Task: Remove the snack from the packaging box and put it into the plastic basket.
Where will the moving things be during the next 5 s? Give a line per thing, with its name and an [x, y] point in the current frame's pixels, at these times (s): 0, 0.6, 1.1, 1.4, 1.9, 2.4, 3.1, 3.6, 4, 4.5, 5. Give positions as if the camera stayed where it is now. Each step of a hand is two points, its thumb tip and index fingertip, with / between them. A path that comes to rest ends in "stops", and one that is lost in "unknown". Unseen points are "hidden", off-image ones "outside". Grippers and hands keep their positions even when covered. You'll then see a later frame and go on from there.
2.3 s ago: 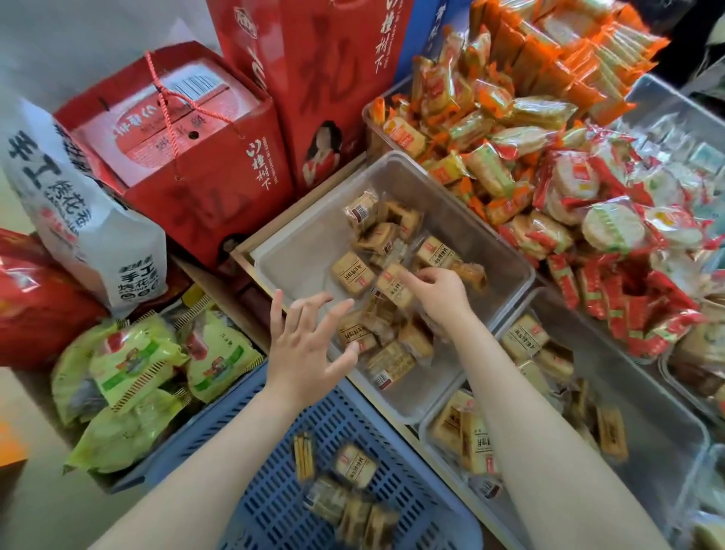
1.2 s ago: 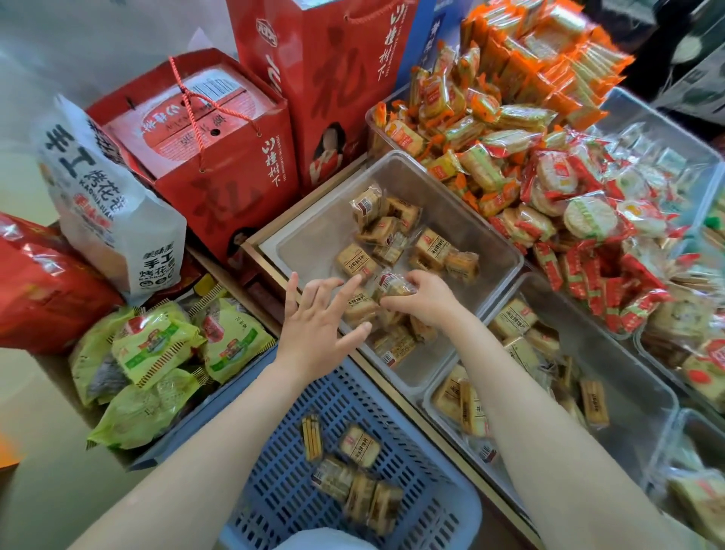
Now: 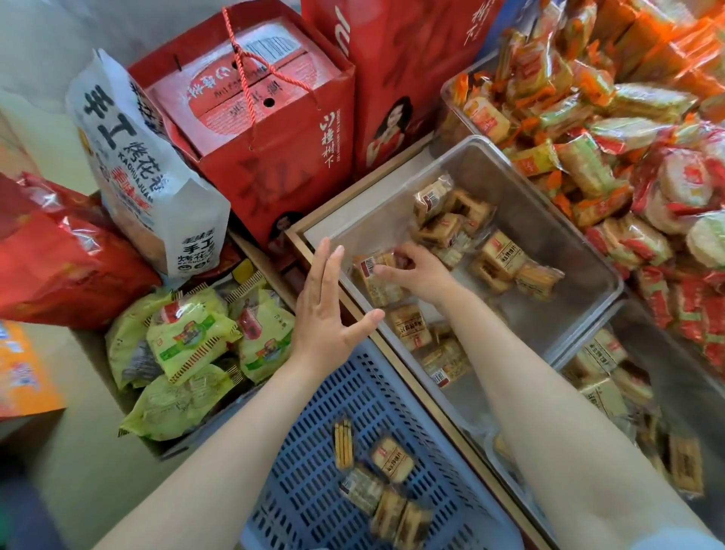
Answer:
wrapped tan cracker packet: [379, 278] [378, 285] [400, 310] [408, 334] [445, 366] [467, 443] outside outside outside outside outside
wrapped tan cracker packet: [409, 325] [409, 325] [422, 337] [430, 356] [459, 382] [491, 489] outside outside outside outside outside
left hand: [378, 305]/[343, 244] [378, 305]/[337, 244] [379, 304]/[337, 244] [424, 380]/[365, 291] [428, 383]/[366, 291] [429, 418]/[441, 414] outside/[408, 531] outside outside outside outside
right hand: [371, 267]/[386, 249] [354, 287]/[372, 270] [384, 280]/[384, 294] [397, 307]/[400, 300] [431, 403]/[435, 331] [453, 476]/[464, 436] outside outside outside outside outside

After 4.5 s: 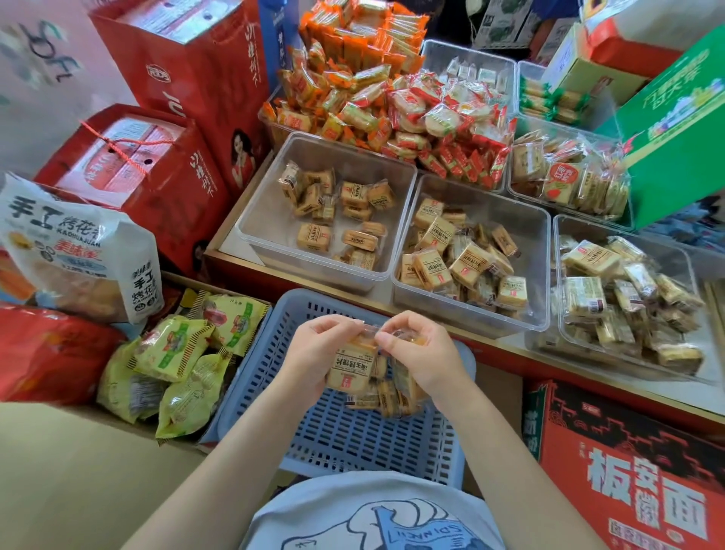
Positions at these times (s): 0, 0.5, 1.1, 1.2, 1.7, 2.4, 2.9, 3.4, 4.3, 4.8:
wrapped tan cracker packet: [353, 364] [390, 379] [368, 328] [369, 333] [381, 356] [371, 339] [361, 338] [368, 337] [354, 324] [356, 305]
wrapped tan cracker packet: [408, 376] [430, 380] [421, 367] [426, 366] [439, 361] [425, 364] [408, 338] [400, 345] [373, 308] [409, 281]
left hand: [362, 324]/[365, 333] [378, 337]/[376, 331] [350, 321]/[341, 300] [358, 329]/[356, 301] [389, 350]/[383, 332] [381, 317]/[379, 312] [381, 324]/[392, 325] [406, 358]/[378, 319] [369, 297]/[379, 317] [363, 298]/[351, 290]
right hand: [375, 333]/[379, 337] [400, 329]/[400, 338] [397, 323]/[394, 323] [398, 326]/[396, 327] [396, 324]/[392, 315] [398, 319]/[395, 309] [399, 316]/[398, 300] [397, 317]/[390, 311] [384, 327]/[395, 328] [425, 294]/[426, 298]

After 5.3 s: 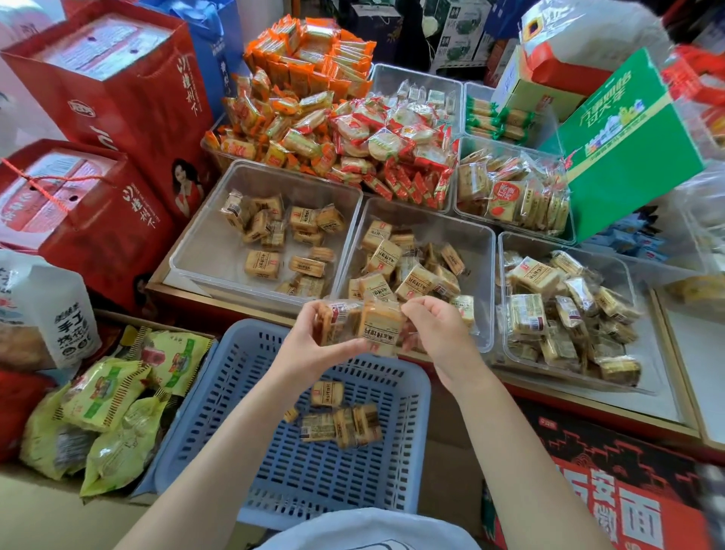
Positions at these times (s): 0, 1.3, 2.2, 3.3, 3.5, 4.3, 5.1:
wrapped tan cracker packet: [338, 323] [383, 252] hidden hidden hidden hidden hidden
wrapped tan cracker packet: [381, 325] [400, 258] hidden hidden hidden hidden hidden
wrapped tan cracker packet: [307, 266] [307, 266] [294, 261] [349, 352] [383, 379] [474, 420] [505, 414]
wrapped tan cracker packet: [322, 254] [322, 254] [294, 247] [406, 348] [447, 373] [511, 440] [533, 429]
left hand: [372, 344]/[343, 311] [386, 248]/[381, 244] [278, 269]/[257, 259] [369, 334]/[355, 326] [406, 371]/[389, 346] [482, 388]/[486, 389] [498, 400]/[490, 374]
right hand: [403, 305]/[396, 316] [407, 236]/[412, 237] [279, 254]/[286, 247] [414, 339]/[409, 322] [458, 351]/[438, 335] [491, 391]/[488, 389] [527, 373]/[523, 375]

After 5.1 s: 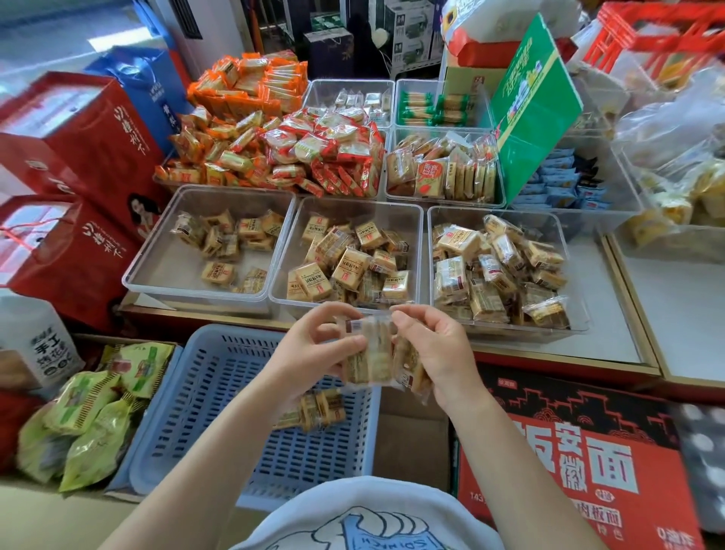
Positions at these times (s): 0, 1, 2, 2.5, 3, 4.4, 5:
wrapped tan cracker packet: [367, 350] [372, 365] [319, 349] [275, 340] [277, 335] [290, 325] [300, 348]
wrapped tan cracker packet: [411, 365] [435, 381] [359, 357] [313, 361] [313, 360] [323, 308] [301, 303]
left hand: [364, 340]/[360, 320] [389, 350]/[389, 329] [352, 350]/[327, 320] [308, 365]/[294, 310] [302, 365]/[299, 306] [325, 321]/[313, 298] [310, 311]/[327, 315]
right hand: [391, 314]/[390, 316] [399, 337]/[403, 342] [355, 317]/[343, 324] [334, 325]/[340, 333] [347, 312]/[343, 324] [335, 322]/[336, 303] [334, 314]/[335, 328]

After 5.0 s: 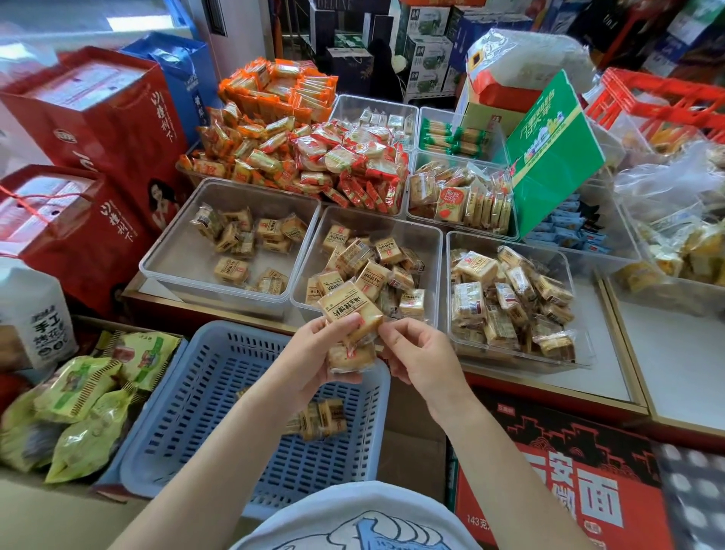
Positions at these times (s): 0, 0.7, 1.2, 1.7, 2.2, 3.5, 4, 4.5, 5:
wrapped tan cracker packet: [350, 355] [343, 313] [339, 267] [353, 262] hidden hidden hidden hidden hidden
wrapped tan cracker packet: [350, 311] [362, 289] [400, 251] [388, 242] hidden hidden hidden hidden hidden
wrapped tan cracker packet: [271, 282] [271, 282] [271, 282] [271, 282] [271, 282] [240, 265] [278, 291] [320, 342] [315, 359]
wrapped tan cracker packet: hidden hidden [273, 276] [273, 276] [273, 276] [251, 248] [332, 291] [363, 385] [356, 401]
left hand: [360, 319]/[368, 325] [366, 302]/[352, 298] [345, 259]/[337, 246] [367, 262]/[362, 246] [340, 254]/[327, 238] [233, 264]/[218, 265] [272, 283]/[272, 285] [309, 331]/[303, 336] [289, 345]/[288, 355]
right hand: [380, 325]/[377, 338] [373, 308]/[380, 313] [405, 256]/[410, 260] [373, 252]/[379, 245] [366, 234]/[374, 233] [230, 265]/[246, 248] [312, 261]/[310, 278] [339, 340]/[348, 348] [344, 350]/[346, 360]

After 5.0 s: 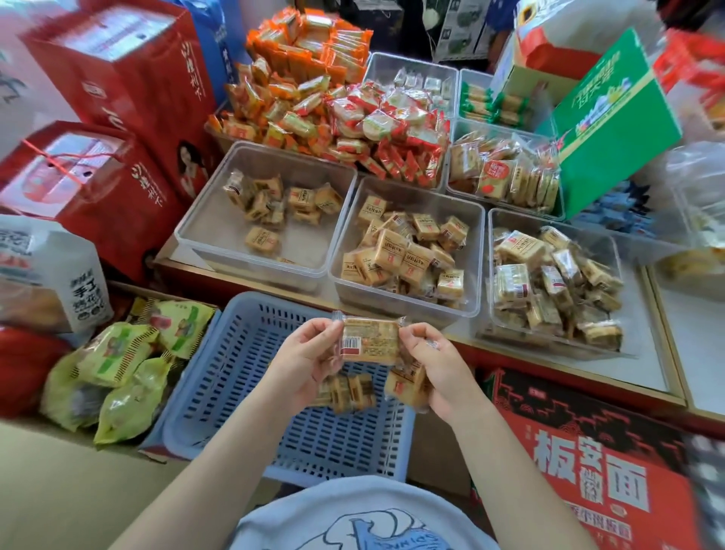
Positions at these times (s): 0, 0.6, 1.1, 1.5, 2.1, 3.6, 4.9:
wrapped tan cracker packet: [369, 340] [339, 329] [319, 325] [309, 326] [307, 324] [444, 275] [431, 236]
wrapped tan cracker packet: [408, 383] [368, 369] [357, 348] [339, 351] [339, 338] [469, 285] [453, 260]
left hand: [342, 324]/[339, 334] [353, 362]/[353, 311] [324, 311]/[332, 318] [342, 339]/[327, 313] [331, 338]/[327, 316] [467, 298]/[446, 266] [430, 232]/[428, 230]
right hand: [398, 331]/[400, 342] [358, 314]/[357, 323] [350, 317]/[355, 312] [344, 314]/[332, 311] [362, 299]/[355, 299] [464, 281]/[476, 276] [460, 248]/[466, 242]

